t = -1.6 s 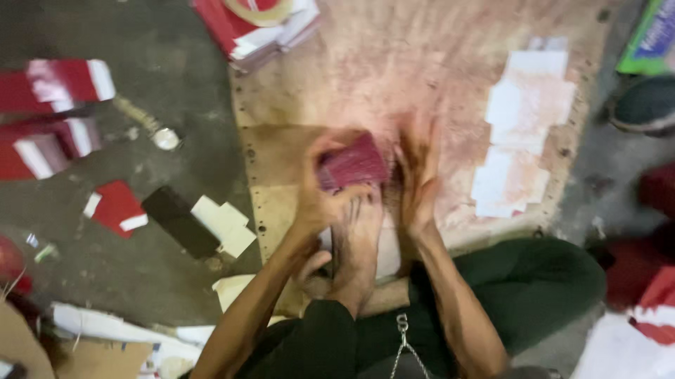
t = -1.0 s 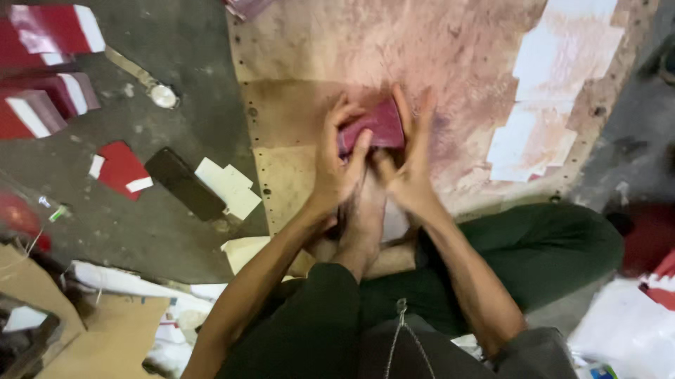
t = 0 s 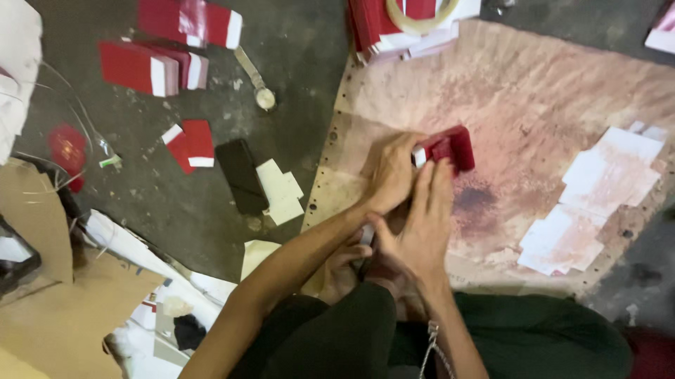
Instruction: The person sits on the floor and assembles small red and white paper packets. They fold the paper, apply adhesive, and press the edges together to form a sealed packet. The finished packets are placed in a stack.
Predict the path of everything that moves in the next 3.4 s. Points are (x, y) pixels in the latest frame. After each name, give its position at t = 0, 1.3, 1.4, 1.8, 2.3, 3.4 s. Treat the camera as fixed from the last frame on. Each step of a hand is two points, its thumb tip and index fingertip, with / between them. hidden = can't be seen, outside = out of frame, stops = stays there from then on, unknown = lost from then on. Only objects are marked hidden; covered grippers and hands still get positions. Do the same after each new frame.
stack of folded red packets: (445, 149) (380, 210) (381, 217) (383, 211) (362, 215) (207, 190)
left hand: (435, 164)/(427, 144) (362, 222)/(363, 198) (370, 217)/(371, 192) (374, 218)/(382, 203) (371, 210)/(376, 198) (199, 204)/(182, 203)
right hand: (380, 218)/(437, 173) (382, 214)/(386, 187) (385, 215)/(392, 187) (397, 198)/(414, 168) (394, 202)/(406, 176) (430, 180)/(452, 149)

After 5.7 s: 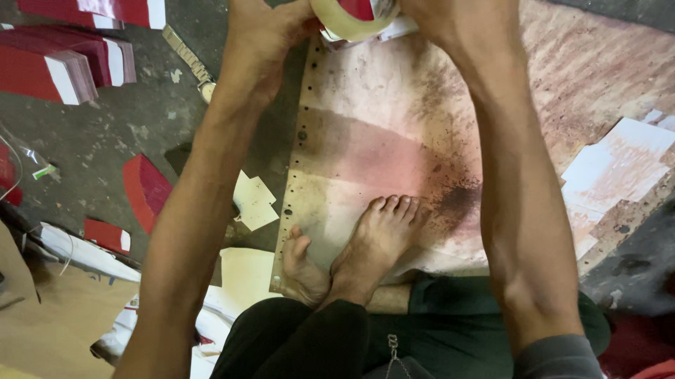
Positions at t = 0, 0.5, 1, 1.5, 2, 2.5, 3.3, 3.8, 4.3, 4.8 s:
bundle of unfolded red and white paper blanks: hidden hidden (253, 51) (462, 213) (460, 198) (465, 197) (444, 212) (437, 217) (434, 206) (451, 213)

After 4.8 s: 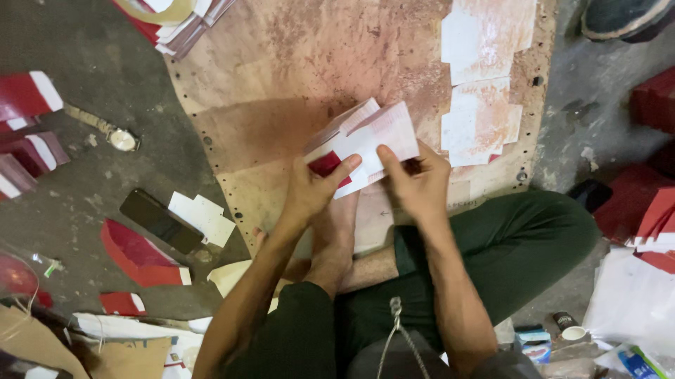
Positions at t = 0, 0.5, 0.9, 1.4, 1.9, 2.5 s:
bundle of unfolded red and white paper blanks: (362, 145) (363, 148) (398, 138) (415, 120) (409, 125) (404, 132)
left hand: (358, 161)/(347, 141) (359, 163)/(354, 155) (383, 157)/(371, 146) (397, 137)/(390, 115) (393, 170)/(415, 142) (374, 193)/(396, 174)
right hand: (380, 154)/(384, 150) (380, 158)/(393, 153) (406, 150)/(448, 133) (417, 133)/(430, 125) (416, 141)/(467, 113) (411, 154)/(457, 117)

